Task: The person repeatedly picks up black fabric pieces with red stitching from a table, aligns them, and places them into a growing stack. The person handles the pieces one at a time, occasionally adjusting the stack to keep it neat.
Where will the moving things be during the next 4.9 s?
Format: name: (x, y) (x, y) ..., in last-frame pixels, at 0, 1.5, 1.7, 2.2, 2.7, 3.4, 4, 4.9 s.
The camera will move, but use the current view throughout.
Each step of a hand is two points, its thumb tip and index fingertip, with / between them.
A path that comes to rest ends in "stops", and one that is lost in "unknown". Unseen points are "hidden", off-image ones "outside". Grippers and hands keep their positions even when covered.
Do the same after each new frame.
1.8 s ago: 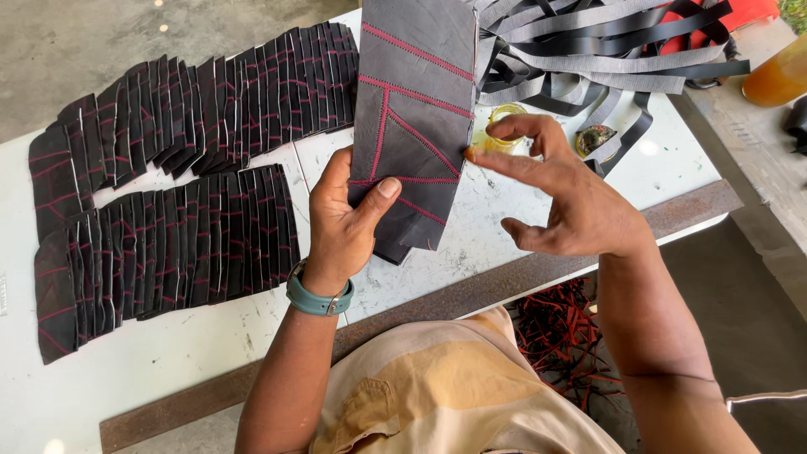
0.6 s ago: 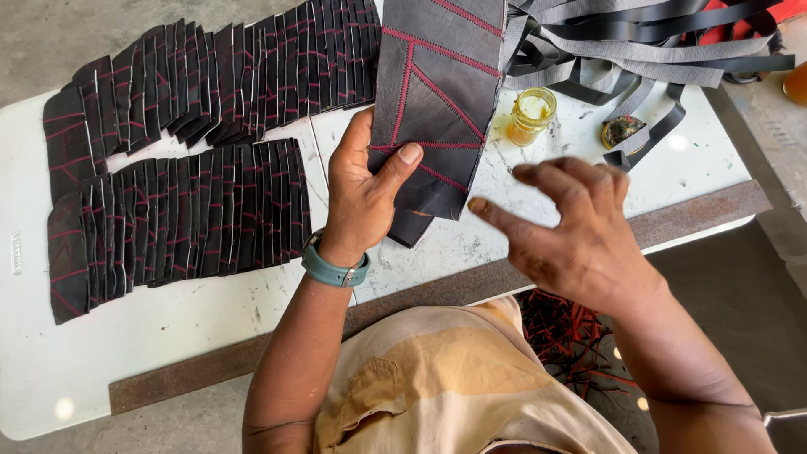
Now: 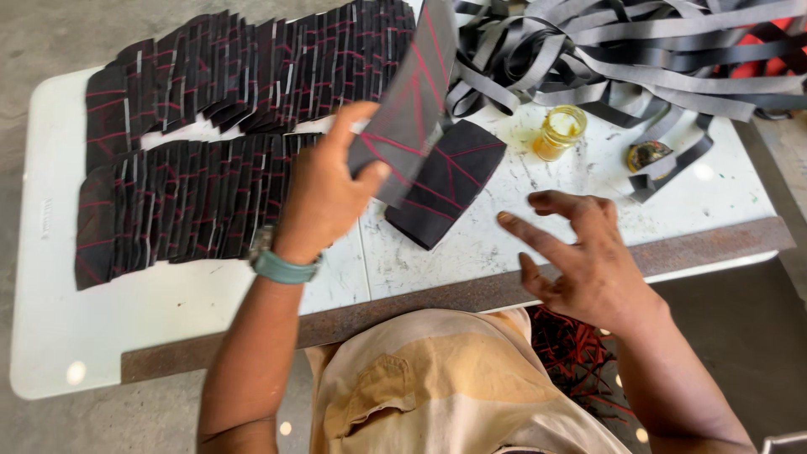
black leather piece with red stitching: (410, 103) (44, 224) (72, 235) stops
black leather piece with red stitching: (448, 184) (448, 184) (448, 184) (448, 184) (447, 173) (420, 183) (367, 44) (430, 149)
black leather piece with red stitching: hidden hidden hidden hidden hidden hidden (438, 178) (452, 231)
left hand: (378, 162)/(367, 105) (51, 252)/(35, 247) (58, 252)/(7, 257) (417, 193)/(393, 155) (430, 184)/(413, 166) (410, 178)/(412, 163) (365, 76)/(348, 4) (393, 176)/(378, 109)
right hand: (527, 259)/(501, 219) (424, 254)/(398, 204) (462, 233)/(449, 183) (559, 163)/(553, 122) (551, 161)/(541, 128) (546, 182)/(610, 89) (450, 189)/(512, 109) (557, 172)/(565, 85)

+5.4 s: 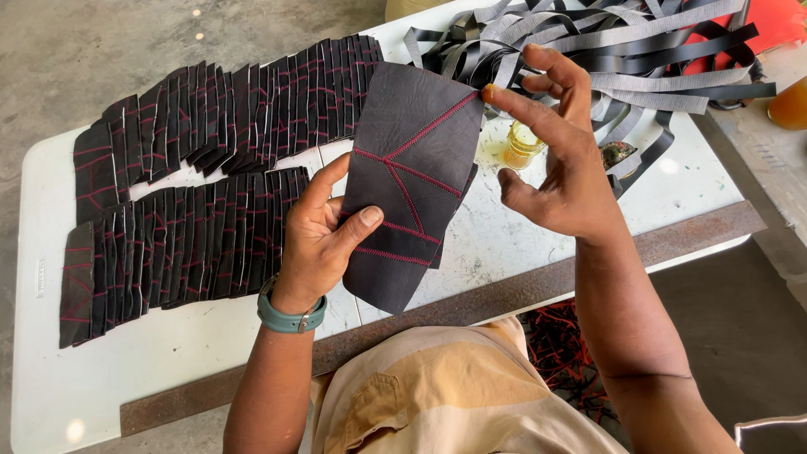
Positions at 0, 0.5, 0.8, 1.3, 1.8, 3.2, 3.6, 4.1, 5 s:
black leather piece with red stitching: (410, 184) (402, 169) (398, 155) (392, 174) (387, 158) (420, 139) (416, 135) (429, 163) (423, 159)
left hand: (375, 213)/(358, 154) (371, 201)/(348, 141) (368, 186)/(342, 126) (369, 218)/(363, 192) (384, 203)/(372, 162) (410, 186)/(397, 141) (408, 182)/(395, 137) (412, 211)/(402, 158) (408, 208)/(399, 161)
right hand: (510, 182)/(489, 108) (504, 195)/(467, 155) (485, 218)/(448, 197) (552, 172)/(523, 138) (562, 180)/(536, 148) (503, 256)/(455, 231) (490, 261)/(453, 246) (513, 204)/(470, 184) (501, 204)/(468, 192)

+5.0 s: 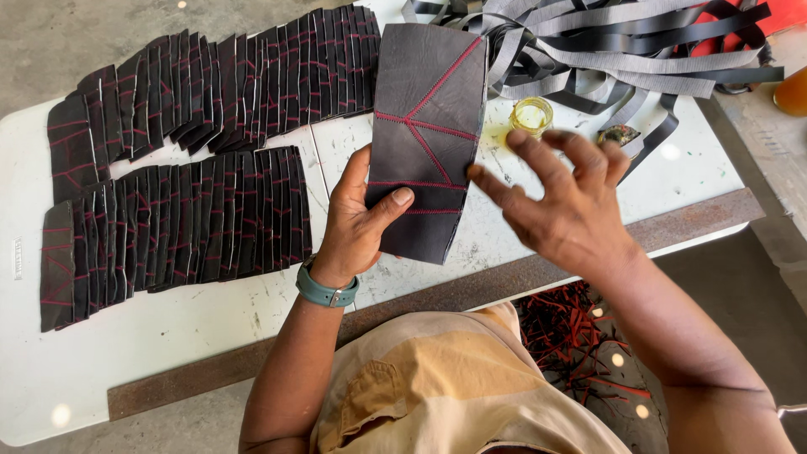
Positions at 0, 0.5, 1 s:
black leather piece with red stitching: (426, 141) (415, 142) (406, 139)
left hand: (410, 194)/(401, 143) (405, 192)/(392, 145) (398, 184)/(382, 138)
right hand: (507, 190)/(474, 177) (522, 209)/(519, 169) (486, 225)/(446, 195)

